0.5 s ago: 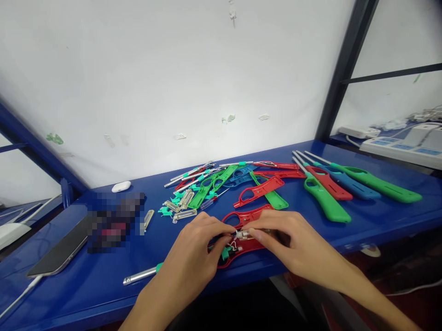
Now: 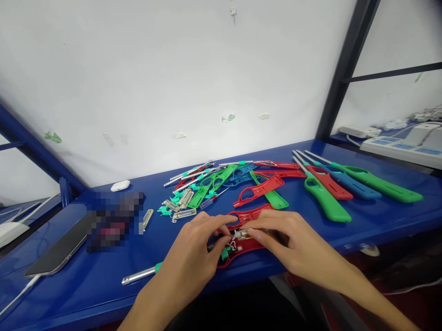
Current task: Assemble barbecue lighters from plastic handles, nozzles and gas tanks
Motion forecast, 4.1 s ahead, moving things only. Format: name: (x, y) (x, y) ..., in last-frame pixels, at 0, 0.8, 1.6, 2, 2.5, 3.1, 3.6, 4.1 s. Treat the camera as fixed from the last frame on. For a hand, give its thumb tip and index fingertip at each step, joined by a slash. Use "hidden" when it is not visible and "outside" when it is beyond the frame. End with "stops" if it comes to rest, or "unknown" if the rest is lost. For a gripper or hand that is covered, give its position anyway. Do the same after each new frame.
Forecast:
left hand: (225, 235)/(239, 219) (226, 235)/(243, 217) (224, 233)/(230, 239) (226, 235)/(230, 241) (227, 236)/(229, 244) (228, 237)/(230, 244) (230, 242)/(235, 236) (230, 260)/(238, 244)
right hand: (251, 231)/(241, 237) (249, 233)/(234, 233) (249, 231)/(237, 233) (249, 232)/(237, 232) (249, 233)/(237, 233) (249, 234)/(234, 229) (251, 228)/(242, 228) (252, 225)/(245, 232)

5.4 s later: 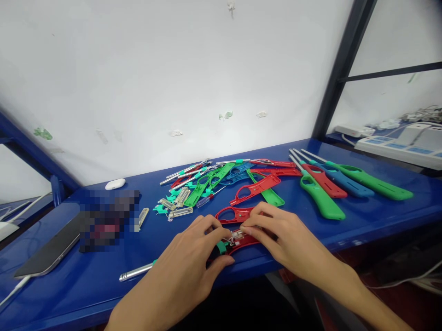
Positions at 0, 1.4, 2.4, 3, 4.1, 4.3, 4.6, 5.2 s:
red lighter body with metal nozzle: (226, 247) (231, 246) (221, 247) (219, 246) (217, 251) stops
red handle cover half: (239, 214) (239, 214) (239, 214) (236, 217) (227, 241) (225, 244) stops
left hand: (229, 255)/(237, 242) (228, 256)/(239, 241) (191, 246)/(195, 260) (191, 247)/(202, 254) (195, 247)/(206, 240) (193, 250)/(206, 242) stops
right hand: (248, 226)/(244, 234) (248, 226)/(241, 232) (244, 237)/(241, 239) (262, 219)/(249, 212) (250, 241)/(238, 225) (249, 247)/(239, 231) (248, 247)/(238, 231) (247, 250)/(235, 232)

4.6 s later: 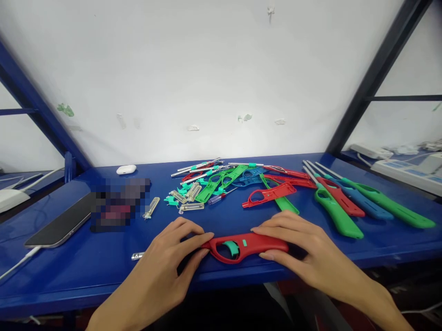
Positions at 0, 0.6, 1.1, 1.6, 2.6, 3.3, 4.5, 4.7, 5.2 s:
red lighter body with metal nozzle: (229, 253) (229, 253) (228, 253) (224, 236) (231, 241) (233, 248) (234, 247) (235, 245) (234, 250)
red handle cover half: (248, 244) (245, 244) (244, 246) (242, 234) (248, 238) (249, 245) (256, 244) (255, 242) (254, 248)
left hand: (204, 246)/(219, 239) (204, 247)/(219, 241) (200, 246)/(218, 242) (203, 239)/(213, 232) (203, 241)/(222, 230) (215, 244)/(228, 242) (206, 247)/(218, 230) (204, 243)/(216, 228) (201, 247)/(219, 242)
right hand: (262, 251)/(252, 233) (260, 254)/(248, 234) (261, 250)/(247, 237) (255, 241)/(240, 222) (249, 249)/(241, 226) (260, 250)/(243, 238) (256, 247)/(248, 239) (254, 245)/(246, 236) (252, 255)/(242, 244)

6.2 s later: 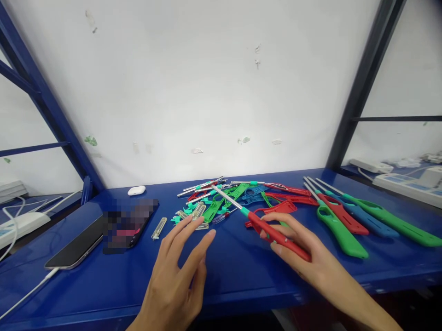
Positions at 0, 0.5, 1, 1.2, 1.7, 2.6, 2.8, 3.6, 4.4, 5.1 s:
red lighter body with metal nozzle: (261, 226) (261, 226) (268, 222) (267, 223) (266, 225) (266, 223) (269, 222) (262, 227) (233, 271) (232, 272)
red handle cover half: (276, 237) (276, 239) (282, 236) (281, 236) (279, 238) (278, 237) (282, 237) (276, 239) (246, 276) (241, 274)
left hand: (195, 252)/(216, 235) (200, 252)/(218, 241) (205, 255)/(222, 248) (206, 256)/(222, 248) (206, 257)/(224, 249) (208, 257)/(224, 251) (208, 257)/(223, 251) (208, 258)/(223, 253) (208, 275)/(229, 255) (208, 276)/(229, 259)
right hand: (271, 244)/(263, 224) (272, 242)/(266, 220) (276, 238)/(273, 220) (275, 241)/(271, 222) (273, 245)/(268, 228) (275, 243)/(271, 220) (274, 243)/(273, 232) (267, 242)/(263, 224) (256, 282)/(244, 273) (274, 279)/(244, 276)

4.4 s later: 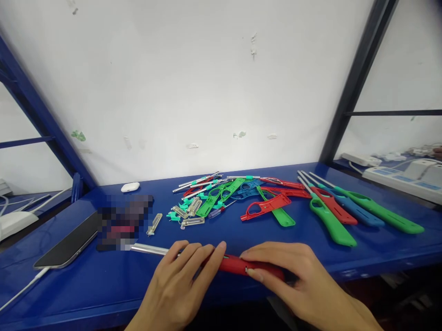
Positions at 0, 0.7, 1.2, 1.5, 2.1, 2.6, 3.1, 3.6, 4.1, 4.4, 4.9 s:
red lighter body with metal nozzle: (228, 263) (227, 264) (242, 210) (251, 212) (238, 209) (223, 206) (211, 213) (210, 214) (205, 212) (201, 212) (201, 213)
red handle cover half: (240, 267) (236, 265) (254, 224) (257, 228) (243, 225) (220, 215) (207, 223) (205, 223) (201, 222) stops
left hand: (203, 268)/(224, 248) (203, 268)/(224, 251) (222, 228)/(224, 199) (274, 267)/(249, 207) (268, 258)/(240, 207) (232, 213)/(226, 208) (217, 223)/(213, 226) (219, 225)/(212, 226) (217, 225)/(211, 225) (216, 225)/(210, 225) (214, 226)/(206, 219)
right hand: (250, 273)/(238, 264) (268, 268)/(239, 267) (260, 228)/(249, 205) (265, 215)/(251, 198) (254, 232)/(240, 210) (267, 217)/(253, 212) (262, 222)/(256, 209) (262, 222)/(255, 210) (277, 221)/(259, 201) (278, 214)/(260, 202) (277, 214)/(260, 203)

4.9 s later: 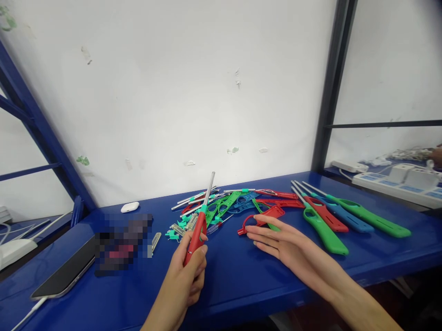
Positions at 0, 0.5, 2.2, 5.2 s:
red lighter body with metal nozzle: (198, 230) (198, 230) (243, 270) (364, 205)
red handle cover half: (195, 239) (195, 239) (226, 285) (380, 213)
right hand: (269, 226)/(254, 217) (269, 226)/(255, 219) (278, 234)/(266, 234) (391, 189)/(391, 188)

